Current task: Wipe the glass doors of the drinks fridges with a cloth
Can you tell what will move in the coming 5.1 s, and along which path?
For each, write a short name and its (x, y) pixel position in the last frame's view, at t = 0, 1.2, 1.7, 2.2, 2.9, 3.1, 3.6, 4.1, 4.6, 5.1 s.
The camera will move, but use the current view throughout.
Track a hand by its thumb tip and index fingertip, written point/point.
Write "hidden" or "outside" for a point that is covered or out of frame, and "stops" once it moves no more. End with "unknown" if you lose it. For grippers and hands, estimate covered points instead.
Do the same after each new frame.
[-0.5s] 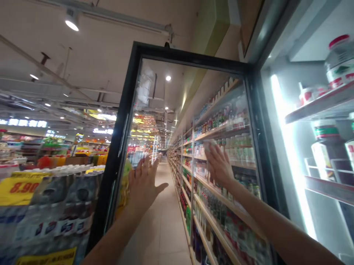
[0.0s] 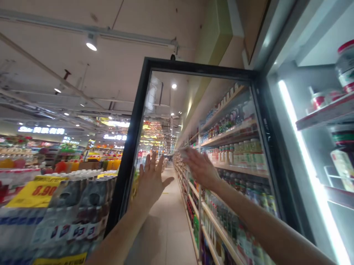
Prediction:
white cleaning cloth: (185, 154) (205, 150) (187, 143) (164, 143) (181, 164) (161, 139) (209, 167) (179, 138) (183, 169) (167, 162)
left hand: (171, 174)/(163, 155) (201, 161)/(202, 149) (187, 158)/(191, 143) (168, 164)/(174, 149) (175, 178)/(183, 164) (173, 161)/(174, 146) (198, 170)/(208, 160) (184, 162)/(191, 150) (172, 178)/(182, 166) (165, 187)/(173, 173)
right hand: (198, 163)/(189, 154) (219, 171)/(218, 157) (219, 171)/(217, 159) (219, 171)/(217, 159) (219, 172)/(217, 160) (219, 171)/(217, 160) (221, 171)/(222, 157) (221, 171)/(222, 157) (221, 171)/(220, 158) (221, 171)/(219, 159)

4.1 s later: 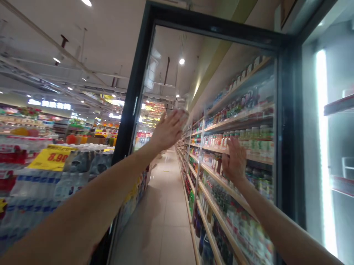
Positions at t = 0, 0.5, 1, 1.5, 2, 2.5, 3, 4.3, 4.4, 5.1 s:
white cleaning cloth: (182, 116) (184, 148) (168, 140) (166, 149) (188, 168) (165, 124) (197, 144) (193, 123) (177, 113) (176, 115)
left hand: (185, 141)/(194, 129) (173, 156)/(184, 145) (165, 164)/(174, 151) (162, 171)/(170, 157) (174, 170)/(187, 160) (172, 150)/(179, 136) (184, 151)/(195, 140) (181, 132)/(188, 120) (177, 129)/(181, 116) (159, 129)/(157, 113)
right hand: (224, 154)/(227, 139) (223, 154)/(224, 141) (223, 154)/(223, 142) (223, 154)/(223, 142) (223, 154)/(223, 142) (223, 154)/(223, 143) (223, 154)/(223, 142) (223, 154)/(221, 142) (223, 154)/(222, 143) (175, 124)/(175, 113)

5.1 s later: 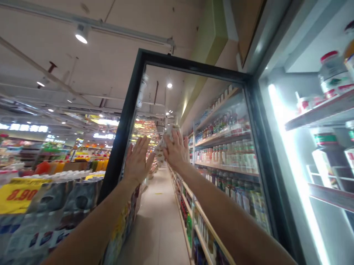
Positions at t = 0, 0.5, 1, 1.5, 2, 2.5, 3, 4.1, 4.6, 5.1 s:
white cleaning cloth: (168, 138) (193, 136) (213, 139) (242, 155) (194, 166) (232, 166) (228, 176) (208, 202) (226, 210) (198, 234)
left hand: (152, 153)/(150, 138) (159, 157)/(154, 142) (160, 161)/(155, 148) (170, 171)/(163, 156) (170, 172)/(164, 156) (170, 172)/(163, 156) (178, 190)/(170, 173) (168, 218)/(169, 200) (169, 218)/(169, 199) outside/(164, 245)
right hand: (168, 147)/(167, 136) (202, 148)/(200, 138) (210, 154)/(209, 143) (229, 164)/(230, 153) (205, 178)/(199, 165) (215, 182)/(215, 168) (230, 191)/(227, 179) (215, 219)/(210, 203) (207, 235)/(212, 217) (202, 264)/(197, 241)

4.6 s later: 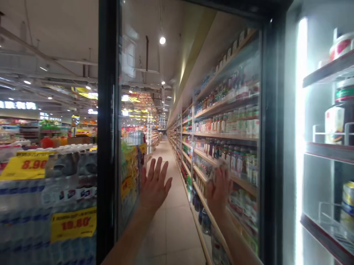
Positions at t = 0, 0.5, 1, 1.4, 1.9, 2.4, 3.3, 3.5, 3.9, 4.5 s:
white cleaning cloth: (220, 168) (194, 187) (196, 201) (173, 211) (141, 210) (149, 224) (199, 181) (211, 190) (231, 178) (217, 175)
left hand: (168, 177)/(167, 161) (164, 209)/(165, 195) (165, 205)/(164, 192) (153, 210)/(156, 195) (120, 230)/(121, 210) (124, 231)/(122, 210) (142, 216)/(136, 205) (142, 216)/(136, 204) (168, 199)/(161, 186) unknown
right hand: (202, 187)/(207, 174) (197, 205)/(193, 191) (204, 216)/(199, 202) (182, 218)/(171, 209) (147, 248)/(137, 240) (155, 231)/(145, 224) (190, 209)/(185, 195) (203, 208)/(201, 194) (215, 197)/(216, 183) (218, 191)/(214, 177)

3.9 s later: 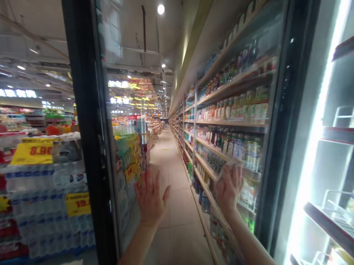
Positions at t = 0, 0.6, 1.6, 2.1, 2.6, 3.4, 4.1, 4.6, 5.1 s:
white cleaning cloth: (233, 166) (218, 162) (194, 164) (252, 139) (217, 138) (188, 152) (207, 131) (261, 113) (211, 119)
right hand: (215, 183)/(218, 169) (219, 177)/(215, 164) (208, 172)/(202, 160) (231, 154)/(239, 139) (208, 159)/(208, 145) (197, 161)/(192, 148) (213, 145)/(208, 132) (236, 131)/(239, 117) (211, 139)/(207, 125)

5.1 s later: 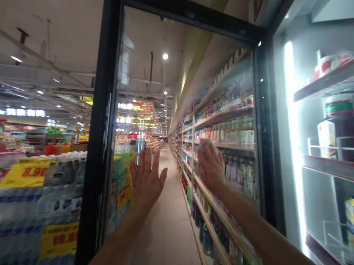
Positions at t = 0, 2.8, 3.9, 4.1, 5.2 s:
white cleaning cloth: (205, 146) (170, 185) (172, 162) (142, 137) (139, 122)
left hand: (164, 168)/(159, 151) (181, 171)/(180, 155) (169, 173)/(179, 162) (157, 158)/(162, 144) (155, 149)/(159, 131)
right hand: (206, 164)/(202, 151) (205, 147)/(205, 135) stops

